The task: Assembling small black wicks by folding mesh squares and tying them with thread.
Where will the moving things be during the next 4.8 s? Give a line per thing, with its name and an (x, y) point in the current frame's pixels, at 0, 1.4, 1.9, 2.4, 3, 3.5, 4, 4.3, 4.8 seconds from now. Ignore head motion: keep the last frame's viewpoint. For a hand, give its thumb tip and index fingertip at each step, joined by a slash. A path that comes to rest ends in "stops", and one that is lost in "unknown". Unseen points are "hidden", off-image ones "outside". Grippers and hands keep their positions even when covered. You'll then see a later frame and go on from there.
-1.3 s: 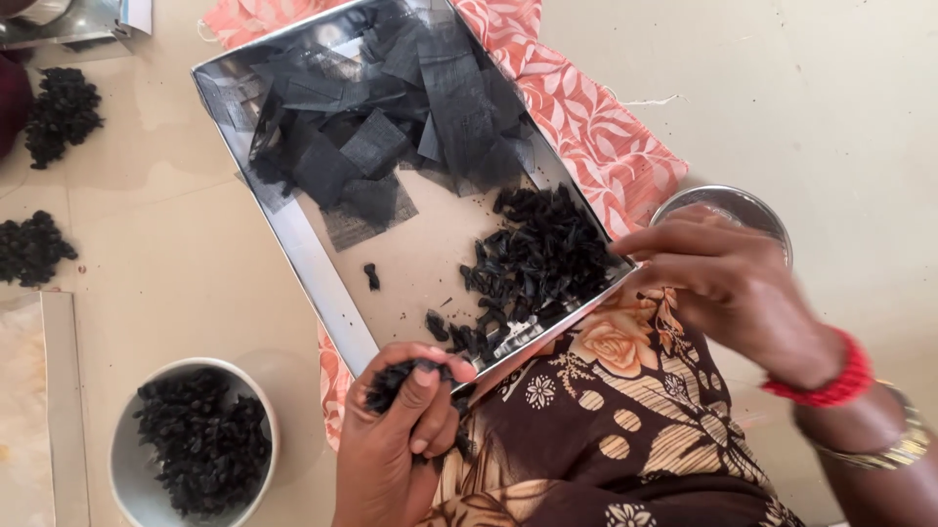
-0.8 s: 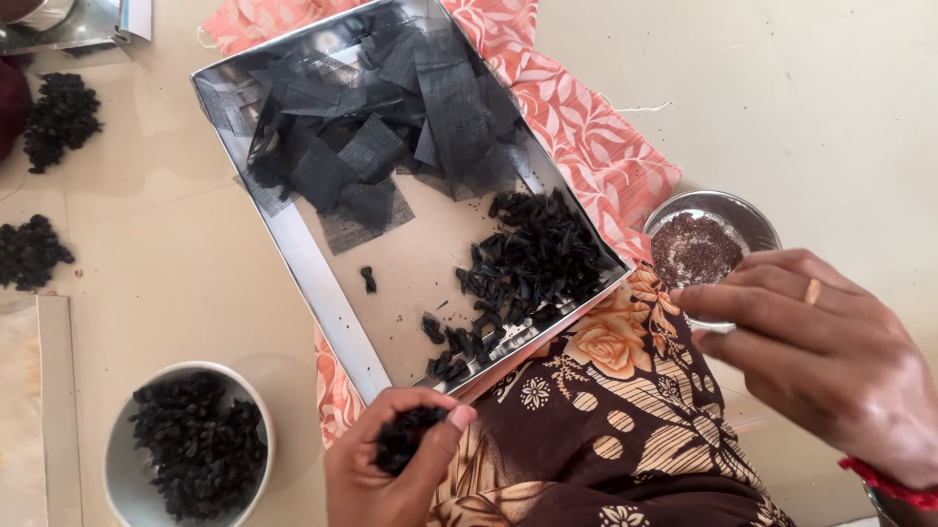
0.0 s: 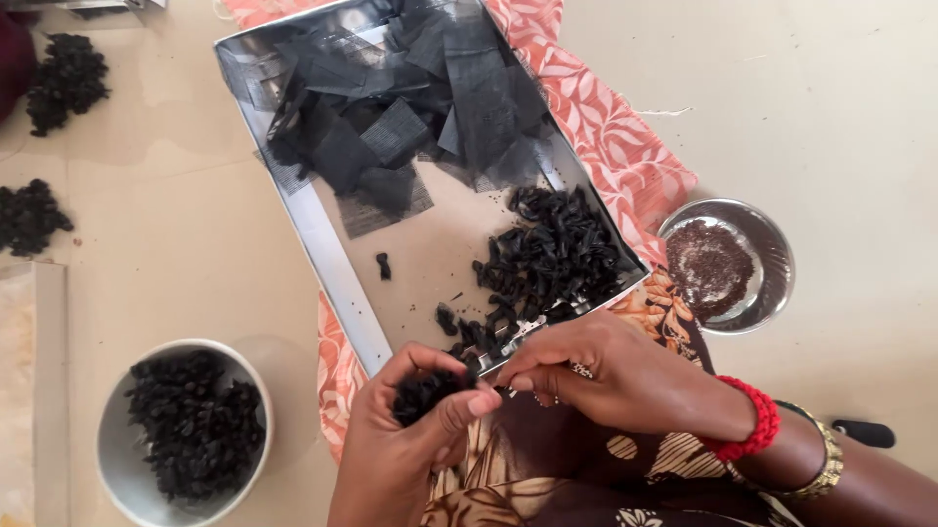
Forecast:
bunch of tied black wicks: (425, 395) (413, 387) (399, 417) (489, 442) (397, 396) (414, 385) (416, 383) (413, 380) (420, 379)
small folded black mesh wick: (446, 318) (446, 318) (446, 318) (446, 318) (451, 317) (467, 340) stops
left hand: (481, 394)/(467, 381) (428, 380)/(436, 367) (455, 399)/(447, 389) (527, 445)/(517, 438) (447, 376)/(454, 376) (459, 364)/(465, 353) (460, 363)/(460, 354) (461, 356)/(459, 349) (463, 354)/(463, 338)
right hand: (526, 384)/(503, 383) (599, 336)/(556, 330) (739, 344)/(720, 334) (472, 338)/(483, 314) (462, 335)/(454, 328) (485, 354)/(479, 347) (489, 348)/(480, 342) (491, 355)/(472, 338) (494, 344)/(483, 334)

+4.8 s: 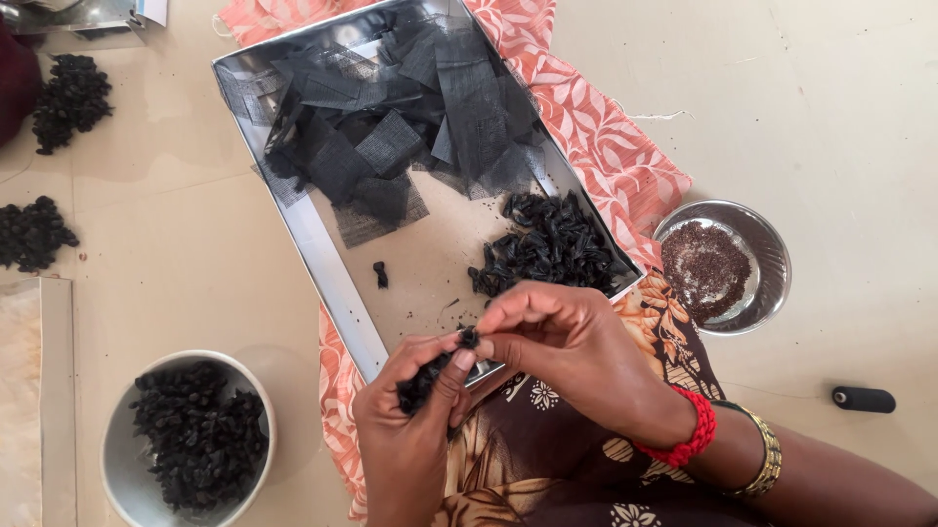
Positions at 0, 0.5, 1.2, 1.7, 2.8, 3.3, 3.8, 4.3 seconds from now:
bunch of tied black wicks: (422, 384) (417, 377) (423, 378) (420, 377) (450, 382) (445, 383) (422, 374) (417, 365)
left hand: (463, 358)/(463, 342) (458, 362)/(455, 357) (466, 376)/(464, 372) (459, 365)/(460, 351) (480, 378)/(486, 367) (476, 368)/(474, 364) (451, 354)/(457, 349) (435, 355)/(443, 347)
right hand: (493, 348)/(482, 337) (501, 376)/(477, 345) (499, 386)/(459, 326) (509, 403)/(494, 412) (523, 380)/(504, 382) (561, 397)/(552, 400) (515, 361)/(454, 314) (606, 308)/(569, 306)

